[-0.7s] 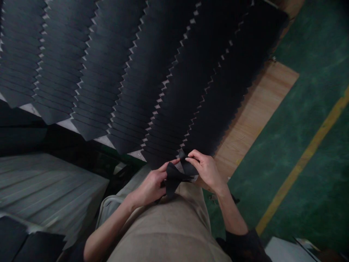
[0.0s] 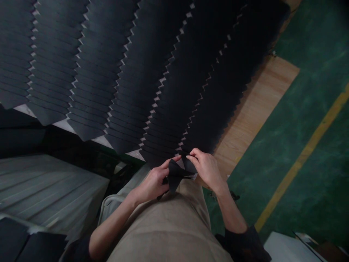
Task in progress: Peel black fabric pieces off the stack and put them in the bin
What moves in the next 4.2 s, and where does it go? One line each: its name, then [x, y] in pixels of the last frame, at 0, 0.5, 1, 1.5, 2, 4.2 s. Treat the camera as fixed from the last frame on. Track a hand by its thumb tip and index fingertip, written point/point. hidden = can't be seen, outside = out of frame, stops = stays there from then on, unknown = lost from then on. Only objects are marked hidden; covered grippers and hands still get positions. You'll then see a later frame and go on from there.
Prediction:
left hand: [174, 182]/[185, 170] [176, 182]/[186, 173] [174, 181]/[184, 172] [176, 181]/[185, 171] [176, 177]/[185, 162] unknown
right hand: [188, 156]/[190, 158] [188, 156]/[189, 159] [187, 156]/[187, 158] [188, 155]/[189, 157] [198, 160]/[202, 163] unknown

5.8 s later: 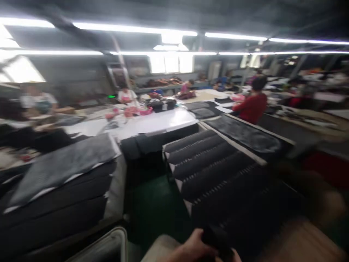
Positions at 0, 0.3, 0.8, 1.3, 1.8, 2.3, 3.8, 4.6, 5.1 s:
bunch of black fabric pieces: [217, 242] outside outside outside outside outside [196, 250] [203, 258] [204, 258]
left hand: [206, 230]/[207, 226] outside/[227, 261] outside outside outside outside [200, 250]/[199, 247] [206, 260]/[214, 256] [206, 258]/[213, 257]
right hand: [221, 237]/[219, 233] outside outside outside outside outside [226, 250]/[226, 256] outside outside

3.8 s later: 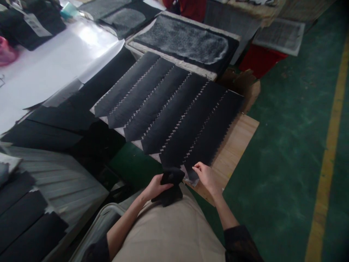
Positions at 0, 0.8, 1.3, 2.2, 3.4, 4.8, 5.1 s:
bunch of black fabric pieces: [171, 186] [179, 183] [179, 183] [180, 186] [176, 190] [175, 186] [176, 185]
left hand: [173, 184]/[173, 181] [181, 183]/[186, 176] [181, 182]/[185, 178] [184, 187]/[185, 179] [181, 189]/[181, 186] [180, 183]/[182, 174] [181, 182]/[184, 168]
right hand: [194, 167]/[194, 170] [202, 173]/[204, 177] [202, 173]/[204, 178] [190, 174]/[192, 174] [192, 185]/[194, 177] [190, 171]/[191, 173] [190, 170]/[191, 172]

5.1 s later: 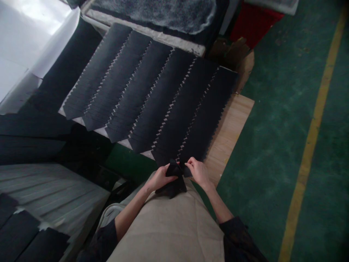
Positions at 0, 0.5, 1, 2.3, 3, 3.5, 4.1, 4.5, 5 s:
right hand: [186, 163]/[188, 164] [188, 163]/[189, 165] [187, 164]/[188, 167] [188, 164]/[188, 168] [187, 162]/[188, 165] [187, 162]/[189, 165] [196, 166]/[198, 166] [196, 166]/[198, 168] [198, 165]/[201, 166]

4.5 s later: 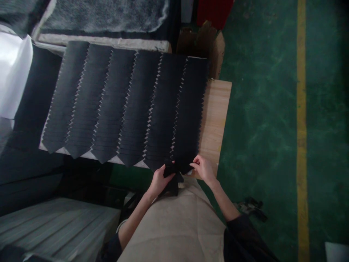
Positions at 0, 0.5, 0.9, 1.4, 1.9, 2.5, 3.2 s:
bunch of black fabric pieces: [171, 179] [171, 178] [170, 184] [163, 191] [162, 191] [172, 186] [172, 185]
left hand: [175, 173]/[174, 162] [175, 173]/[173, 163] [176, 175]/[174, 171] [166, 181]/[164, 178] [166, 182]/[164, 179] [176, 181]/[174, 171] [176, 179]/[172, 167]
right hand: [190, 163]/[194, 164] [193, 161]/[196, 161] [180, 175]/[184, 173] [187, 169]/[187, 170] [184, 167]/[183, 168] [185, 167]/[185, 167] [187, 167]/[189, 166]

